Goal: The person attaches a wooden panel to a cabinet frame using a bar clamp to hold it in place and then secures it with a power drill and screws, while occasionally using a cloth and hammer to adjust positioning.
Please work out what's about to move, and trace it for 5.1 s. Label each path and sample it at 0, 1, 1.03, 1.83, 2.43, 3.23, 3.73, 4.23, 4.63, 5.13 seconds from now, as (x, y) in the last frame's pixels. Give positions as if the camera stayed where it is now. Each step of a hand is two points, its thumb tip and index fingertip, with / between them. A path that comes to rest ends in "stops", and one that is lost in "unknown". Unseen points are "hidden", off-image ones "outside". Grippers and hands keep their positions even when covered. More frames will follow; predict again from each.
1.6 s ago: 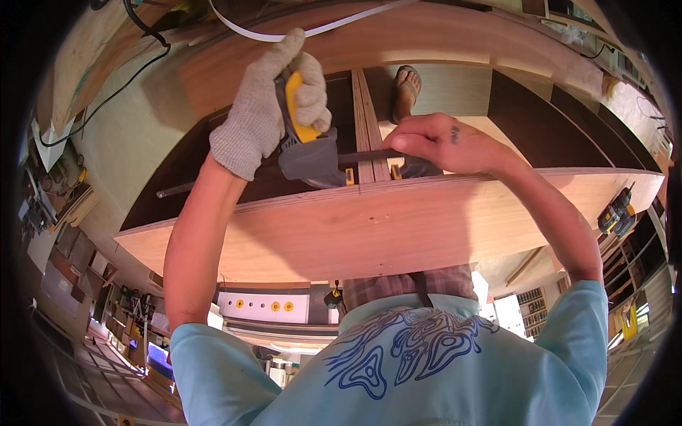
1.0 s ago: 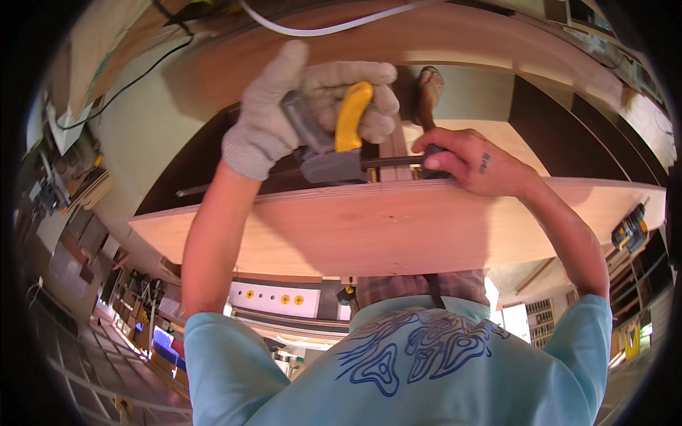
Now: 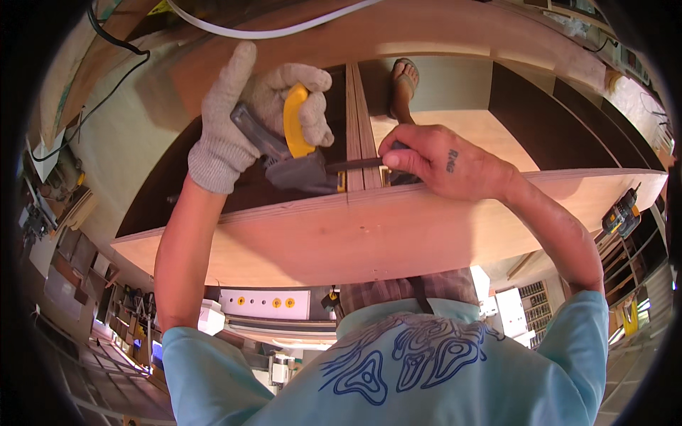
left hand: (235, 45)/(333, 75) (262, 32)/(275, 87) (259, 33)/(272, 89) (244, 39)/(258, 97) (264, 33)/(321, 61) (261, 37)/(336, 60) (236, 42)/(338, 61) (265, 37)/(283, 77) (265, 35)/(292, 72) (265, 45)/(330, 62)
right hand: (388, 163)/(394, 159) (383, 104)/(383, 121) (377, 94)/(381, 106) (346, 80)/(332, 92) (371, 140)/(365, 143) (397, 107)/(378, 172) (390, 111)/(385, 162) (386, 118)/(396, 156) (402, 62)/(395, 90) (363, 128)/(372, 142)

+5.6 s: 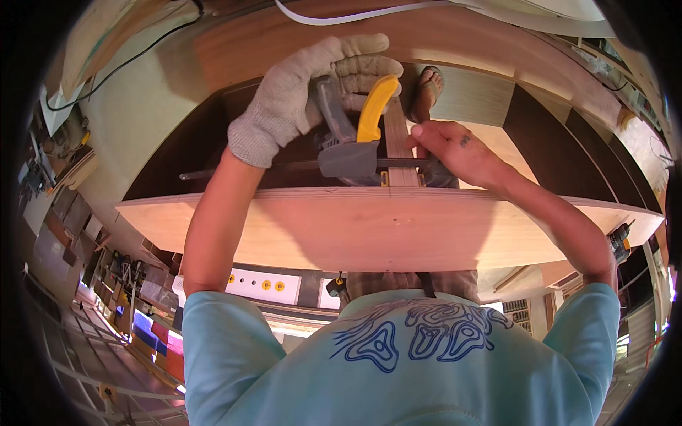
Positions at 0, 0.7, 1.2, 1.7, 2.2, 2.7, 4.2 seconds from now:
left hand: (332, 40)/(383, 52) (319, 145)/(344, 123) (315, 143)/(340, 122) (314, 155)/(339, 136) (294, 70)/(365, 85) (347, 56)/(394, 89) (350, 47)/(371, 91)
right hand: (413, 132)/(416, 151) (404, 161)/(420, 171) (404, 158)/(415, 164) (406, 137)/(395, 112) (414, 169)/(397, 150) (410, 155)/(399, 141) (394, 162)/(381, 120)

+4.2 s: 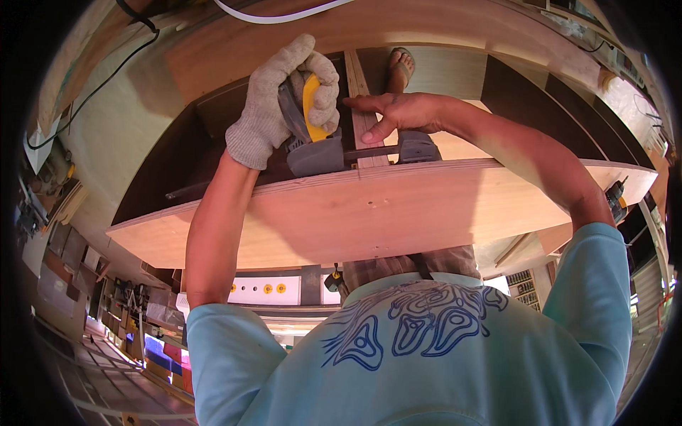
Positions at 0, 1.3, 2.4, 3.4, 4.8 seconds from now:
left hand: (297, 37)/(324, 76) (302, 40)/(315, 82) (254, 18)/(339, 50) (292, 116)/(256, 62) (209, 45)/(259, 27)
right hand: (365, 145)/(349, 106) (378, 90)/(358, 62) (337, 28)/(307, 42) (299, 27)/(253, 98) (301, 31)/(258, 100)

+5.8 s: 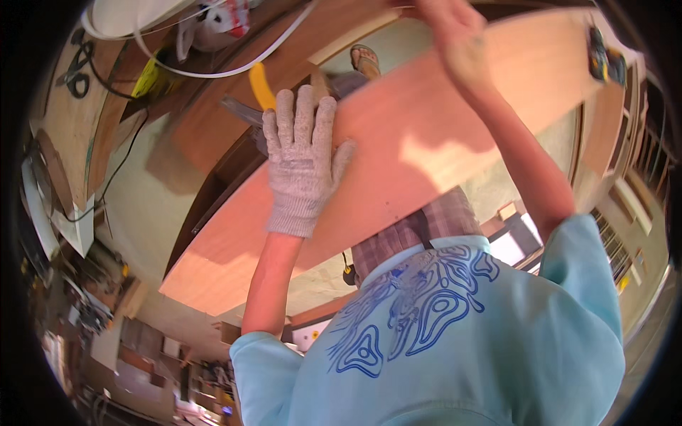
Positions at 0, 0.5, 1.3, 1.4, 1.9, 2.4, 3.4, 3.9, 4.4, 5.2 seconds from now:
left hand: (341, 141)/(324, 96) (359, 150)/(341, 115) (376, 190)/(380, 176) (389, 184)/(389, 170) (398, 183)/(408, 173) (408, 182)/(411, 175) (411, 185)/(402, 173) (401, 185)/(417, 175) (416, 186)/(415, 160) (387, 195)/(361, 175)
right hand: outside/(384, 7) (485, 149)/(508, 129) (438, 187)/(443, 173) (431, 217)/(434, 207) (424, 263)/(426, 263) (419, 268)/(421, 268) (421, 267)/(424, 258) (417, 261)/(419, 256) (421, 256)/(424, 252) (483, 210)/(478, 206)

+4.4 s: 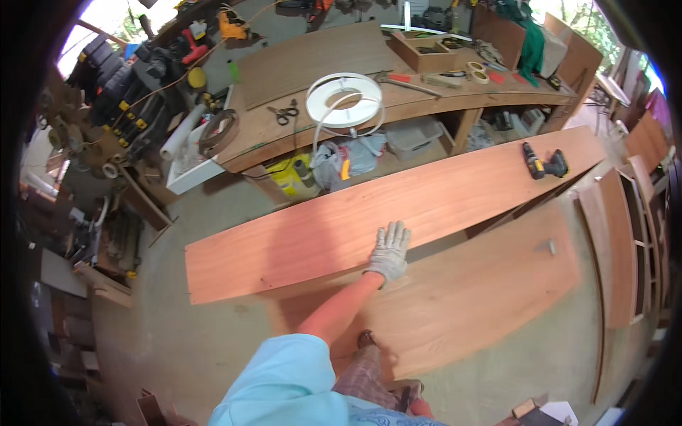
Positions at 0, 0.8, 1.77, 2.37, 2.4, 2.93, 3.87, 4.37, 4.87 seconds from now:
left hand: (404, 257)/(403, 229) (383, 255)/(371, 235) (377, 263)/(354, 251) (359, 259)/(332, 253) (366, 254)/(340, 246) (497, 157)/(486, 139) (501, 147)/(493, 143) (504, 143)/(496, 140) (500, 148)/(494, 145)
right hand: (410, 401)/(414, 402) (472, 317)/(469, 320) unknown

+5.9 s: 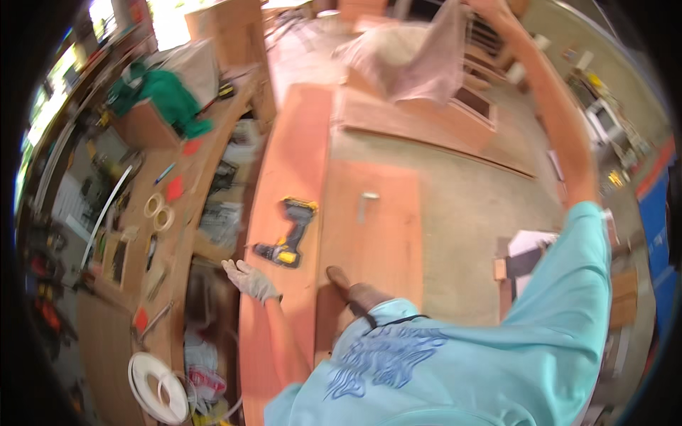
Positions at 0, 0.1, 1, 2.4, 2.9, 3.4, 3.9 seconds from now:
beige cloth rag: (410, 59) (451, 68) (468, 196) (431, 182) (423, 266) (400, 268) (373, 318)
left hand: (238, 262)/(230, 261) (293, 241)/(282, 233) (443, 169)/(455, 176) (363, 228)/(349, 219) (377, 280)/(365, 271) (364, 336)/(339, 323) (328, 406)/(320, 378)
right hand: outside outside (464, 211)/(439, 224) (447, 104)/(426, 102) (414, 218)/(395, 227) (392, 191)/(380, 195) (347, 218)/(338, 235)

